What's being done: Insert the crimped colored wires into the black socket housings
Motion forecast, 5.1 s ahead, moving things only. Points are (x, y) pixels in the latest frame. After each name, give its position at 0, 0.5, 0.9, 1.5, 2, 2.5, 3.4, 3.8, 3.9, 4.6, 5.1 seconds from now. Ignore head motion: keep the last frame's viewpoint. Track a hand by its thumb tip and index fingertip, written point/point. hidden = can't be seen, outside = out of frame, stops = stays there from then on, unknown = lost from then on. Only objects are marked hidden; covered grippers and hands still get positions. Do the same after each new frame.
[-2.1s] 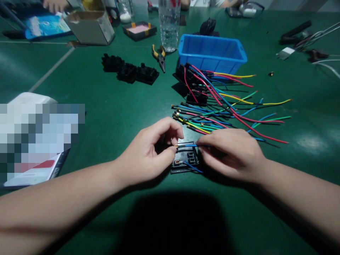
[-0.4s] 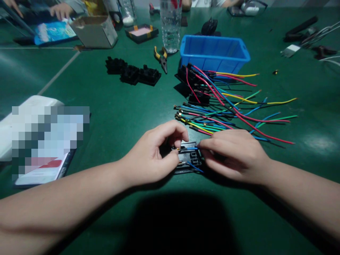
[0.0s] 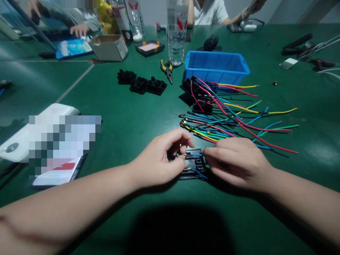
left hand: (185, 159)/(193, 152) (185, 159)/(192, 152) (184, 159)/(190, 152) (182, 160)/(192, 153) (184, 162)/(193, 151) (184, 161)/(193, 154) (188, 155)/(192, 153) (189, 155)/(192, 153) (189, 155)/(192, 153) (190, 154)/(193, 152) (192, 154)/(193, 152)
right hand: (209, 161)/(204, 162) (210, 159)/(202, 159) (211, 161)/(198, 157) (211, 160)/(197, 157) (210, 165)/(200, 164) (211, 163)/(201, 160) (211, 163)/(200, 161) (211, 163)/(200, 162) (211, 163)/(200, 162) (208, 163)/(199, 161) (208, 164)/(196, 160)

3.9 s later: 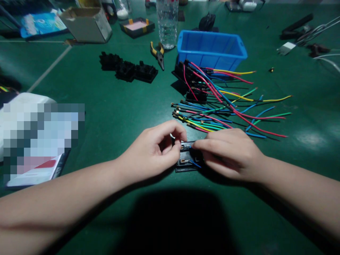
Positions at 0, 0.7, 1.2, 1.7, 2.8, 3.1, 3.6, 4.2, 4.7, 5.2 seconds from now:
open black socket housing: (188, 157) (187, 157) (185, 158) (185, 159) (183, 161) (183, 162) (180, 173) stops
blue crimped wire: (191, 147) (191, 147) (189, 148) (189, 149) (188, 151) (189, 152) (187, 156) (192, 152) (212, 152) (212, 152)
right hand: (204, 153)/(192, 152) (201, 153)/(191, 152) (200, 154)/(189, 151) (200, 156)/(184, 151) (200, 158)/(182, 151) (200, 159)/(182, 153) (199, 162)/(182, 158) (194, 160)/(185, 152) (213, 96)/(217, 56) (218, 94)/(218, 70)

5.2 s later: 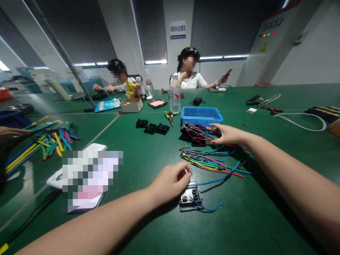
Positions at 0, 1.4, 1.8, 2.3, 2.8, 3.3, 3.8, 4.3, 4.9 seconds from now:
open black socket housing: (190, 198) (190, 198) (190, 198) (188, 197) (188, 186) (186, 186) (187, 185) (188, 186) (190, 186)
blue crimped wire: (214, 181) (214, 181) (206, 179) (198, 177) (190, 175) (189, 175) (189, 177) (190, 178) (199, 178)
bunch of black housings with colored wires: (201, 134) (175, 136) stops
bunch of loose colored wires: (208, 160) (201, 159) (206, 158) stops
green-yellow crimped wire: hidden hidden (200, 149) (200, 149) (198, 152) (198, 151) (197, 152) (198, 152) (209, 156)
left hand: (190, 176)/(190, 179) (190, 177)/(191, 180) (191, 177)/(191, 180) (188, 172)/(190, 174) (177, 171)/(181, 165) (184, 169)/(186, 168) (179, 162)/(181, 161) (184, 168)/(185, 165) (181, 164)/(186, 164)
right hand: (211, 142)/(208, 127) (189, 146)/(186, 141) (195, 184)/(193, 178) (195, 201)/(192, 188) (193, 189)/(188, 179) (194, 189)/(189, 178) (194, 189)/(190, 180) (196, 183)/(191, 179) (200, 174)/(193, 170)

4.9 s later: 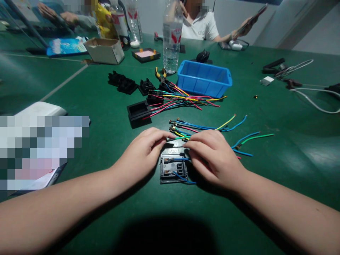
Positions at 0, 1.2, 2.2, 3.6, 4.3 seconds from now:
bunch of loose colored wires: (203, 131) (204, 139) (202, 141) (202, 148) (200, 146)
left hand: (167, 140)/(174, 140) (169, 143)/(173, 138) (177, 158)/(185, 149) (173, 145)/(174, 144) (169, 143)/(173, 144)
right hand: (191, 155)/(183, 149) (193, 140)/(192, 139) (195, 148)/(194, 155) (194, 153)/(189, 157) (194, 154)/(184, 148)

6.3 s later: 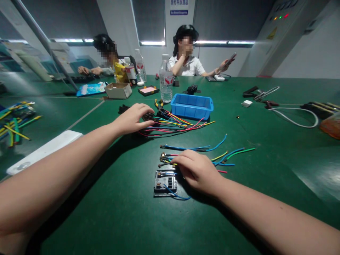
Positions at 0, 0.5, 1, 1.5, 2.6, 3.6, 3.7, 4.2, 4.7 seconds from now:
black crimped wire: hidden hidden hidden hidden (173, 164) (177, 168) (175, 169) (176, 173) (173, 174)
left hand: (154, 123)/(154, 115) (164, 132)/(162, 121) (164, 164)/(164, 163) (162, 162)/(165, 161) (162, 166)/(167, 163) (170, 186)/(166, 169) (170, 186)/(166, 169) (171, 185)/(162, 173) (171, 184)/(165, 172)
right hand: (182, 167)/(171, 164) (182, 168)/(171, 165) (183, 166)/(172, 163) (183, 165)/(173, 160) (179, 169)/(173, 164) (181, 172)/(178, 172) (180, 175)/(179, 178) (177, 178)/(184, 182) (177, 175)/(180, 179)

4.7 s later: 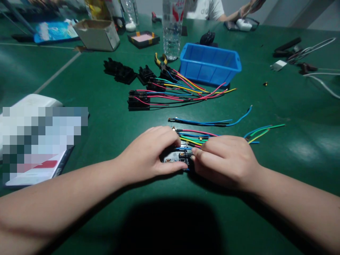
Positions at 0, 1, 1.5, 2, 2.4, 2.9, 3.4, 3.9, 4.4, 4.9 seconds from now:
black crimped wire: (190, 154) (188, 154) (188, 154) (188, 156) (186, 154) (185, 155) (188, 158) (187, 158) (195, 161) (195, 161)
left hand: (188, 166)/(178, 151) (169, 153)/(183, 158) (169, 149)/(182, 156) (169, 160)/(181, 162) (169, 159)/(180, 162) (165, 158)/(178, 161) (176, 172)/(183, 177) (186, 173)/(189, 151) (185, 176)/(189, 154) (172, 130)/(173, 131)
right hand: (195, 157)/(198, 160) (196, 158)/(195, 162) (195, 158)/(194, 160) (195, 160)/(192, 159) (196, 160)/(189, 157) (195, 160)/(189, 157) (195, 162)/(191, 163) (200, 169)/(189, 163) (203, 157)/(191, 152) (197, 146)/(191, 147)

